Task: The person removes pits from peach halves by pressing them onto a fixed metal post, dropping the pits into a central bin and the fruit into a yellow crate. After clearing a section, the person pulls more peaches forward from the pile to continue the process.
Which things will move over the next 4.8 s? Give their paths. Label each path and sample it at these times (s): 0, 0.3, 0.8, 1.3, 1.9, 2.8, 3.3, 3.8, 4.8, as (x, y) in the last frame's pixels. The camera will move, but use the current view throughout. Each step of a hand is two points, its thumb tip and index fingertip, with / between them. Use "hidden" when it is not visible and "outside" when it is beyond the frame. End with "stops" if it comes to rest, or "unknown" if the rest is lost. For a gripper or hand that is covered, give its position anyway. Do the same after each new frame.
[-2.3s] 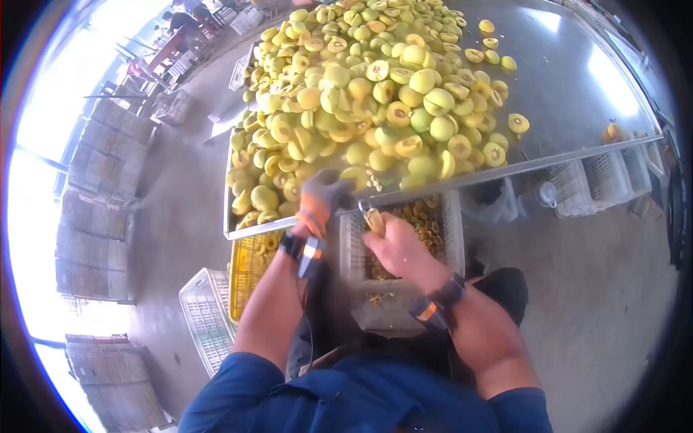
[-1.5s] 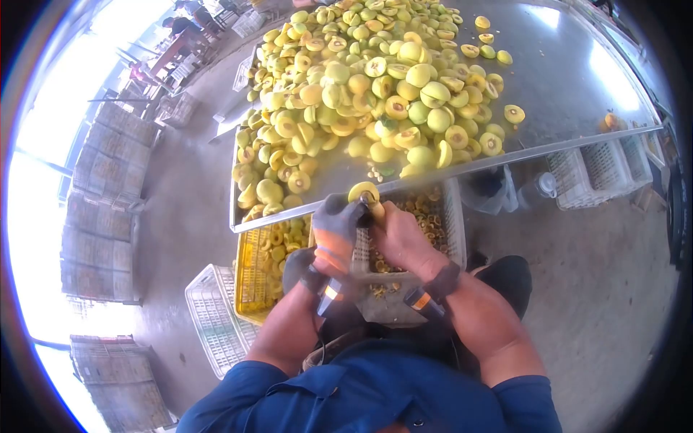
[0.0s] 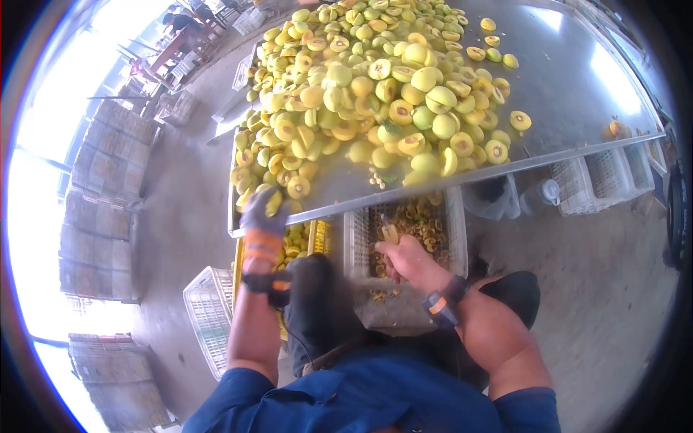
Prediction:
wooden-handled pitting tool: (389, 232) (386, 218) (384, 212) (378, 227) (377, 241) (376, 229) (373, 221) (380, 215) (384, 212)
yellow-green peach half: (361, 152) (363, 166) (367, 199) (369, 210) (347, 205) hidden hidden hidden hidden
yellow-green peach half: hidden hidden hidden hidden hidden hidden (326, 153) (366, 199) (357, 195)
left hand: (285, 203)/(274, 187) (367, 158)/(371, 141) (353, 199)/(367, 183) (362, 209)/(366, 201) (343, 194)/(344, 186) (323, 102)/(325, 81) (324, 150)/(331, 135) (363, 197)/(368, 182) (357, 190)/(353, 173)
right hand: (378, 244)/(386, 256) (376, 234)/(377, 242) (376, 232)/(374, 234) (370, 247)/(369, 254) (371, 262)/(384, 270) (369, 244)/(377, 246) (365, 240)/(368, 239) (373, 233)/(373, 228) (383, 234)/(380, 239)

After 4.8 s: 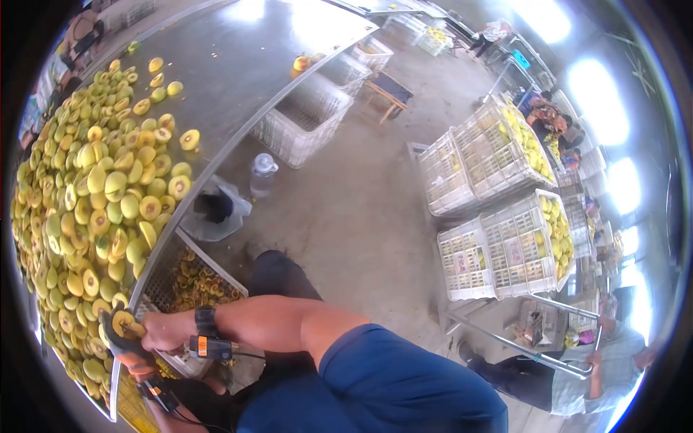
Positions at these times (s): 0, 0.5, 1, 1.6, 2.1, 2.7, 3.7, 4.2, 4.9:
wooden-handled pitting tool: (136, 329) (133, 306) (135, 324) (160, 370) (145, 353) (127, 335) (128, 328) (132, 341) (143, 360)
yellow-green peach half: (125, 324) (126, 304) (126, 302) hidden hidden hidden hidden hidden hidden
yellow-green peach half: hidden hidden hidden hidden hidden (101, 321) (107, 328) (114, 339) (128, 347)
left hand: (120, 320)/(109, 308) (117, 299)/(111, 286) (111, 301)/(110, 288) (112, 413)/(111, 414) (69, 249)/(66, 249) (99, 334)/(93, 311) (112, 336)/(101, 328) (112, 333)/(102, 320) (112, 335)/(126, 334)
right hand: (150, 346)/(153, 350) (145, 322)/(145, 327) (149, 341)/(161, 342) (170, 384)/(173, 374) (153, 368)/(154, 362) (134, 353)/(134, 349) (136, 341)/(132, 332) (138, 353)/(137, 347) (154, 380)/(161, 377)

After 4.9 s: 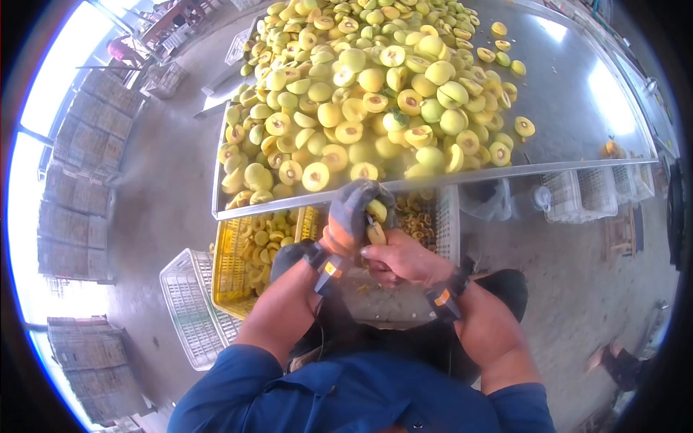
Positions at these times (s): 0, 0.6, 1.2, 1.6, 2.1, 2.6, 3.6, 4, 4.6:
wooden-handled pitting tool: (375, 232) (383, 238) (379, 230) (389, 210) (428, 181) (405, 213) (388, 237) (393, 229) (385, 212)
yellow-green peach half: (376, 210) (308, 212) hidden hidden hidden hidden hidden hidden hidden
yellow-green peach half: (364, 173) (364, 173) (375, 176) (384, 179) (398, 183) (394, 196) (338, 201) hidden hidden
left hand: (373, 188)/(385, 200) (301, 202)/(309, 190) (370, 173)/(357, 163) (380, 173)/(367, 162) (396, 201)/(397, 162) (390, 206)/(396, 170) (337, 186)/(337, 173) (253, 199)/(246, 194) (373, 145)/(354, 130)
right hand: (364, 254)/(374, 259) (378, 256)/(386, 264) (376, 248)/(376, 242) (386, 228)/(391, 223) (414, 195)/(409, 192) (401, 234)/(402, 226) (382, 260)/(392, 264) (387, 242)/(394, 251) (382, 226)/(385, 222)

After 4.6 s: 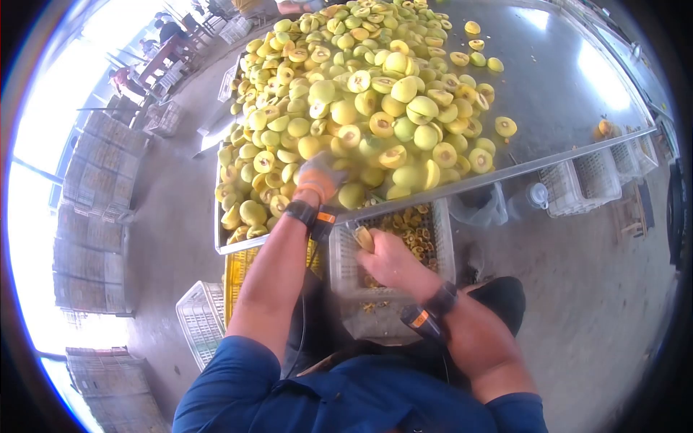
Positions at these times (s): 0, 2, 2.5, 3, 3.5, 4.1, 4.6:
wooden-handled pitting tool: (362, 237) (371, 236) (368, 243) (367, 249) (364, 258) (365, 260) (372, 231)
yellow-green peach half: hidden (355, 224) (353, 231) (354, 228) (359, 226) (258, 222) hidden
left hand: (351, 173)/(332, 160) (345, 222)/(347, 209) (352, 222)/(350, 202) (349, 223)/(345, 203) (350, 219)/(351, 202) (270, 221)/(263, 210) (341, 176)/(342, 168)
right hand: (359, 251)/(365, 246) (368, 257)/(364, 255) (365, 265)/(362, 264) (361, 266)/(360, 273) (358, 279)/(371, 287) (357, 278)/(358, 282) (365, 249)/(364, 249)

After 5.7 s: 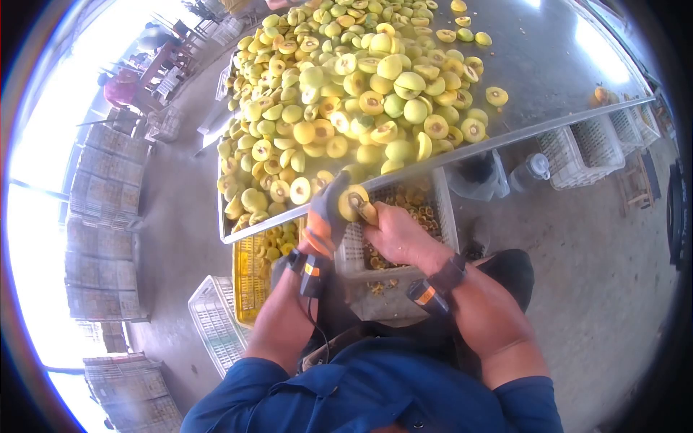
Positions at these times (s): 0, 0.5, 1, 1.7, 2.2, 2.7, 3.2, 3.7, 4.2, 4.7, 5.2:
wooden-handled pitting tool: (367, 211) (365, 213) (356, 230) (354, 254) (358, 235) (358, 230) (353, 240) (357, 221) (382, 183) (365, 208) (356, 212)
yellow-green peach half: (353, 202) (352, 201) (351, 209) (306, 216) hidden hidden hidden hidden hidden hidden hidden
small yellow peach piece: hidden hidden hidden hidden hidden (316, 152) (249, 215) hidden hidden hidden hidden
left hand: (353, 198)/(350, 174) (344, 196)/(341, 181) (347, 190)/(351, 183) (291, 201)/(294, 194) (296, 174)/(287, 161) (318, 162)/(306, 151) (261, 207)/(252, 202) (318, 163)/(314, 146) (350, 213)/(348, 181) (346, 205)/(336, 179) (336, 197)/(335, 184)
right hand: (366, 229)/(370, 220) (360, 235)/(356, 230) (350, 250)/(358, 262) (351, 273)/(354, 271) (356, 249)/(364, 239) (356, 243)/(367, 236) (353, 253)/(363, 243) (356, 230)/(364, 227) (369, 198)/(369, 195) (362, 225)/(366, 219) (351, 232)/(355, 233)

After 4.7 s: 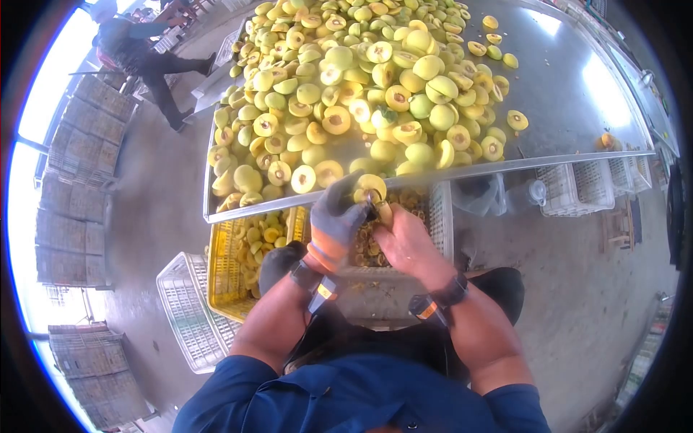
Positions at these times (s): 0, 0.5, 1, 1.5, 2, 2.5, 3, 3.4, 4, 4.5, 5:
wooden-handled pitting tool: (382, 210) (376, 213) (369, 219) (374, 233) (390, 227) (380, 225) (394, 207) (391, 214) (390, 215) (416, 195) (412, 202)
yellow-green peach half: (369, 189) (366, 195) (360, 200) (372, 204) (288, 211) hidden hidden hidden hidden hidden hidden
yellow-green peach half: (363, 167) (363, 167) (363, 167) (363, 167) (363, 167) (363, 167) (346, 161) (363, 187) (366, 194) (382, 210) (377, 203)
left hand: (365, 205)/(358, 174) (355, 194)/(355, 178) (364, 197)/(358, 179) (370, 199)/(372, 187) (271, 194)/(275, 187) (310, 178)/(300, 162) (348, 161)/(350, 143) (372, 195)/(366, 169) (368, 197)/(368, 173) (380, 204)/(393, 186) (382, 207)/(386, 189)
right hand: (378, 227)/(380, 221) (368, 234)/(371, 236) (362, 233)/(362, 232) (368, 259)/(374, 262) (382, 247)/(388, 253) (380, 242)/(387, 241) (386, 225)/(389, 223) (383, 232)/(386, 226) (387, 232)/(390, 227) (399, 210)/(394, 217) (397, 215)/(393, 217)

